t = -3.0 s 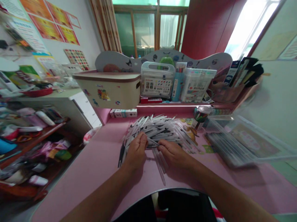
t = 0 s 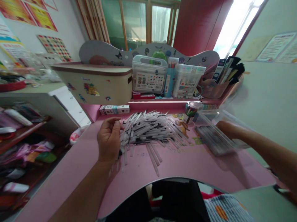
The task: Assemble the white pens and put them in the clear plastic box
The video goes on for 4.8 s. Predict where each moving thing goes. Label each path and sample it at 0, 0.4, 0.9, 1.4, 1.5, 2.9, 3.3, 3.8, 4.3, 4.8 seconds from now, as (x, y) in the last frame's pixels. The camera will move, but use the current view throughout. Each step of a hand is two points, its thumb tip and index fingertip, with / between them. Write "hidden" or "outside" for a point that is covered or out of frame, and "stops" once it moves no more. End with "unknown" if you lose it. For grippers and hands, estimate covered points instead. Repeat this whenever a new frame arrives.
black ink refill: hidden hidden hidden hidden hidden hidden (144, 146) (149, 160) stops
left hand: (120, 122)/(119, 120) (121, 123)/(122, 121) (127, 125)/(127, 123) (125, 124)/(126, 123) (125, 124)/(126, 123) (130, 125)/(134, 125) (136, 130)/(138, 127) (138, 136)/(143, 134) stops
right hand: (218, 130)/(223, 134) (191, 120)/(191, 121) (164, 137)/(162, 138) (152, 164)/(154, 160) (152, 163)/(154, 161) (149, 142)/(149, 143) (152, 142)/(152, 144) (167, 131)/(165, 129) (168, 134)/(165, 132) (162, 134)/(163, 130)

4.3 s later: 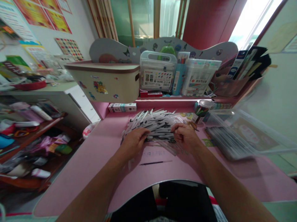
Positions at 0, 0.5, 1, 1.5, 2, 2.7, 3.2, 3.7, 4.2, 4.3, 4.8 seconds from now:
white pen: (152, 131) (152, 132) (153, 134) (133, 127) (126, 122) (129, 123) (130, 124) (131, 124) (131, 125) (131, 125) (145, 128)
black ink refill: (156, 163) (156, 163) (156, 163) (149, 160) (151, 146) hidden hidden (152, 148) stops
left hand: (147, 135)/(151, 134) (145, 136)/(150, 134) (148, 139)/(153, 137) (136, 123)/(135, 111) (130, 120)/(125, 110) (134, 122)/(133, 116) (136, 123)/(135, 117) (136, 123)/(135, 118) (136, 124)/(135, 117) (137, 124)/(136, 117) (146, 130)/(150, 127)
right hand: (175, 134)/(173, 131) (169, 133)/(171, 129) (166, 135)/(166, 132) (154, 157)/(155, 156) (155, 143)/(156, 143) (149, 133)/(153, 132) (148, 132)/(151, 132) (151, 133)/(150, 134) (145, 145)/(147, 143) (146, 143)/(147, 143) (156, 124)/(156, 123)

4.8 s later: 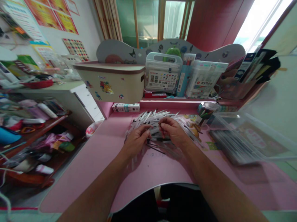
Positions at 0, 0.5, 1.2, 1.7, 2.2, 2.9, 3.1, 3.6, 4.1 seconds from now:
white pen: (148, 129) (152, 131) (154, 130) (153, 128) (154, 128) (154, 129) (154, 129) (154, 129) (140, 128)
left hand: (151, 131)/(153, 128) (152, 135)/(156, 132) (151, 134)/(155, 131) (148, 132)/(152, 132) (149, 134)/(153, 133) (149, 134)/(153, 132) (149, 134)/(153, 132) (149, 134)/(153, 132) (140, 125)/(142, 122)
right hand: (161, 126)/(160, 124) (156, 131)/(157, 129) (158, 132)/(158, 128) (159, 130)/(159, 127) (159, 125)/(165, 134) (159, 126)/(160, 130) (159, 128)/(160, 129) (160, 128)/(160, 129) (159, 126)/(158, 127)

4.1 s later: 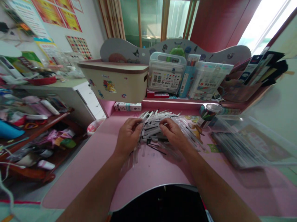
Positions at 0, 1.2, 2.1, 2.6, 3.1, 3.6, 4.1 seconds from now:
white pen: (142, 128) (137, 125) (141, 126) (142, 127) (146, 125) (226, 103) hidden
left hand: (142, 125)/(144, 122) (140, 121)/(136, 122) (143, 122)/(140, 124) (146, 124)/(141, 125) (150, 127)/(148, 127) (142, 122)/(143, 122) (141, 123)/(140, 121)
right hand: (160, 126)/(160, 127) (155, 138)/(155, 139) (154, 135)/(153, 137) (155, 135)/(155, 136) (151, 134)/(150, 137) (226, 122)/(222, 119) (247, 146)/(252, 150)

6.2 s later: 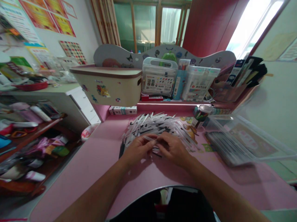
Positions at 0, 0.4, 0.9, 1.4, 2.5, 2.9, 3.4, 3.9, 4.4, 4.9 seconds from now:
translucent white pen barrel: (153, 140) (131, 128) (131, 128) (130, 129) (142, 132) (145, 136) (132, 128) (132, 129) (132, 128) (141, 131)
left hand: (156, 142)/(157, 139) (125, 122)/(128, 125) (136, 126)/(133, 126) (133, 125)/(132, 126) (141, 127)/(138, 128) (145, 131)/(143, 131) (129, 127)/(132, 128) (129, 127)/(131, 127) (130, 127)/(132, 127) (140, 130)/(140, 129)
right hand: (159, 145)/(156, 143) (167, 148)/(166, 149) (168, 149)/(167, 151) (169, 146)/(170, 148) (163, 144)/(161, 146) (161, 143)/(161, 137) (149, 153)/(149, 153) (142, 149)/(144, 149) (154, 141)/(151, 142) (159, 139)/(160, 136)

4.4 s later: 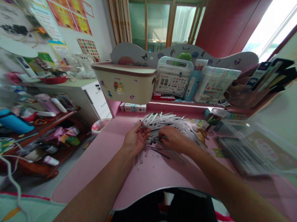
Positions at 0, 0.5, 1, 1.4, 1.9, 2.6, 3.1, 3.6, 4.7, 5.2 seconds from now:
translucent white pen barrel: (143, 126) (152, 129) (152, 129) (153, 130) stops
left hand: (141, 124)/(143, 124) (151, 128)/(151, 128) (151, 128)/(151, 127) (153, 128)/(152, 128) (153, 128)/(152, 128) (154, 130)/(154, 129) (154, 130)/(154, 129) (154, 129)/(154, 128) (156, 131)/(155, 129) (157, 131)/(155, 129)
right hand: (163, 140)/(161, 141) (170, 139)/(170, 136) (169, 138)/(170, 137) (169, 138)/(170, 137) (169, 140)/(170, 137) (171, 137)/(171, 137) (172, 136)/(172, 137) (171, 137)/(171, 135) (172, 135)/(171, 140) (172, 136)/(171, 139)

